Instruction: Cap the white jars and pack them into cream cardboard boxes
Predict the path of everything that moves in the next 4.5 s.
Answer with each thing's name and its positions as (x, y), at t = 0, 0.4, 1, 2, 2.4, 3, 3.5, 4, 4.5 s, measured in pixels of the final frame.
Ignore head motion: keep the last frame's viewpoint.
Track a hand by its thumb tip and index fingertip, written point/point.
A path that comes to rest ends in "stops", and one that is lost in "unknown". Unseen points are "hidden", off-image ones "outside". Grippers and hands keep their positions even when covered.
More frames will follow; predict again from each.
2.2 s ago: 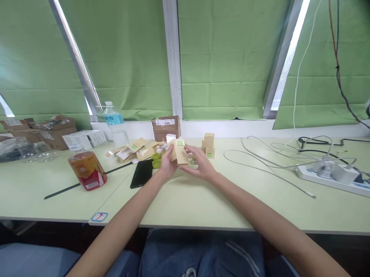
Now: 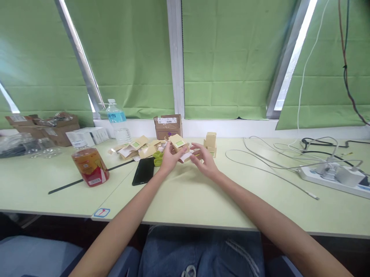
cream cardboard box with green label: (179, 145) (184, 149) (185, 155) (184, 149) (184, 148) (185, 153) (194, 160) stops
white jar with green cap: hidden hidden hidden hidden hidden (199, 153) (204, 143) (198, 146) (199, 146)
left hand: (187, 149)/(180, 142) (188, 155)/(185, 147) (186, 150)/(189, 149) (188, 155)/(185, 145) (190, 156)/(184, 147) (192, 162)/(185, 153) (201, 177)/(198, 154) (202, 179)/(201, 157) (199, 176)/(197, 164)
right hand: (189, 156)/(189, 147) (188, 157)/(186, 154) (190, 156)/(184, 150) (189, 153)/(186, 153) (191, 153)/(189, 153) (194, 156)/(197, 152) (207, 137)/(206, 140) (198, 143)/(195, 144) (195, 144)/(194, 145)

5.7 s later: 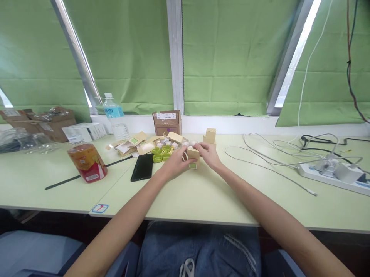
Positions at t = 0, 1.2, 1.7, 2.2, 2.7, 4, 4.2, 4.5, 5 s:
cream cardboard box with green label: (193, 158) (190, 155) (189, 154) (190, 155) (191, 154) (200, 144) stops
left hand: (197, 160)/(192, 154) (195, 157)/(191, 149) (194, 157)/(190, 149) (193, 157)/(193, 151) (194, 161)/(191, 148) (193, 163)/(194, 164) (193, 162)/(194, 164) (190, 159)/(190, 161) (162, 145)/(163, 141)
right hand: (195, 143)/(193, 150) (192, 149)/(190, 147) (192, 149)/(187, 146) (190, 151)/(186, 151) (188, 157)/(188, 148) (197, 157)/(197, 157) (198, 157)/(197, 157) (194, 159)/(191, 155) (193, 161)/(189, 158)

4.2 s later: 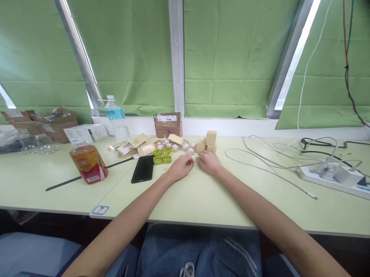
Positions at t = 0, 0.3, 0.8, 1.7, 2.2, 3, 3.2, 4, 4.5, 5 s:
cream cardboard box with white flaps: (176, 139) (176, 139) (176, 139) (174, 128) (203, 154) (208, 157) stops
green plastic cap: hidden hidden hidden hidden hidden (169, 155) (171, 156) (172, 155) (185, 159) (186, 159)
left hand: (193, 164)/(194, 166) (190, 161)/(191, 163) (163, 146)/(163, 142) (171, 136)/(173, 134) (207, 165)/(204, 164) (170, 160)/(166, 159) (171, 160)/(167, 157) (174, 159)/(174, 155) (187, 166)/(190, 165) (189, 165)/(188, 154)
right hand: (199, 159)/(197, 159) (195, 161)/(192, 157) (194, 163)/(190, 160) (191, 158)/(189, 149) unknown

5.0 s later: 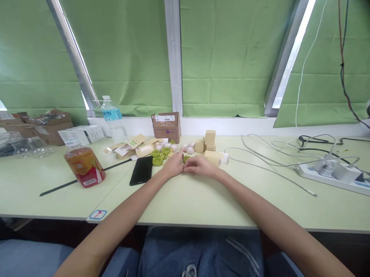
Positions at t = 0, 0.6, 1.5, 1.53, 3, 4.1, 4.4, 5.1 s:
left hand: (188, 166)/(187, 154) (192, 164)/(192, 156) (193, 164)/(192, 156) (193, 164)/(192, 156) (192, 166)/(194, 158) (194, 165)/(196, 159) (193, 164)/(194, 154) (196, 165)/(197, 156)
right hand: (184, 170)/(186, 172) (193, 159)/(190, 157) (193, 157)/(189, 156) (193, 157)/(189, 156) (192, 162)/(190, 163) (191, 161)/(189, 161) (191, 159)/(195, 155) (191, 160)/(194, 159)

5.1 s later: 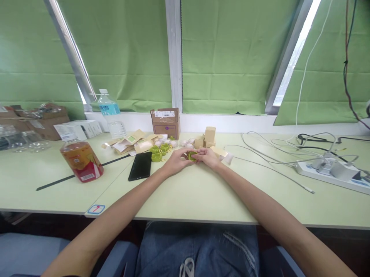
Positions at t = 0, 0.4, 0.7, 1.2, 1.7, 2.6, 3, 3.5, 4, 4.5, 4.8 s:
cream cardboard box with white flaps: (218, 153) (218, 153) (218, 153) (218, 153) (218, 153) (207, 154) (204, 154) (225, 158) stops
green plastic cap: (191, 156) (191, 156) (191, 158) (191, 158) (191, 159) (179, 149) (183, 154) (186, 151) (198, 154) stops
small white jar: hidden hidden hidden hidden hidden (190, 147) (190, 147) (189, 148) (189, 149) (189, 151) (178, 148)
left hand: (195, 162)/(196, 152) (195, 162)/(197, 153) (193, 163)/(196, 155) (194, 164)/(195, 156) (193, 164)/(195, 155) (186, 148)/(182, 146) (191, 157)/(187, 154) (193, 152)/(185, 150) (190, 151)/(195, 146) (194, 155)/(190, 156) (176, 136)/(179, 144)
right hand: (190, 157)/(193, 156) (190, 158)/(191, 156) (189, 158)/(192, 156) (191, 159)/(192, 157) (190, 157)/(192, 157) (206, 141)/(206, 147) (207, 145)/(209, 150) (188, 158)/(188, 150) (197, 157)/(198, 152) stops

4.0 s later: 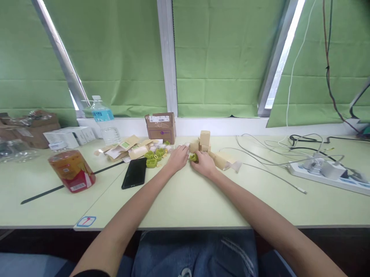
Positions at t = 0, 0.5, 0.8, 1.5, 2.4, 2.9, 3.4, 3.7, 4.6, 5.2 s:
green plastic cap: (194, 158) (193, 158) (193, 157) (193, 158) (193, 157) (193, 156) (192, 150) (189, 152) (195, 152) (197, 152)
small white jar: (185, 154) (184, 155) (174, 153) (170, 151) (178, 150) (177, 150) (177, 150) (172, 146) (190, 152) (193, 152)
left hand: (186, 155)/(191, 149) (190, 160)/(186, 160) (171, 141)/(175, 148) (159, 138)/(170, 144) (178, 142)/(179, 144) (188, 148)/(180, 152) (186, 146)/(182, 149) (182, 141)/(181, 139) (192, 154)/(196, 147) (193, 155)/(198, 149)
right hand: (193, 161)/(194, 156) (192, 161)/(193, 155) (192, 161)/(193, 155) (192, 162)/(193, 156) (191, 161)/(192, 155) (192, 161)/(193, 155) (190, 155)/(191, 143) (190, 158)/(188, 146) (190, 159)/(191, 148) (191, 158)/(194, 148)

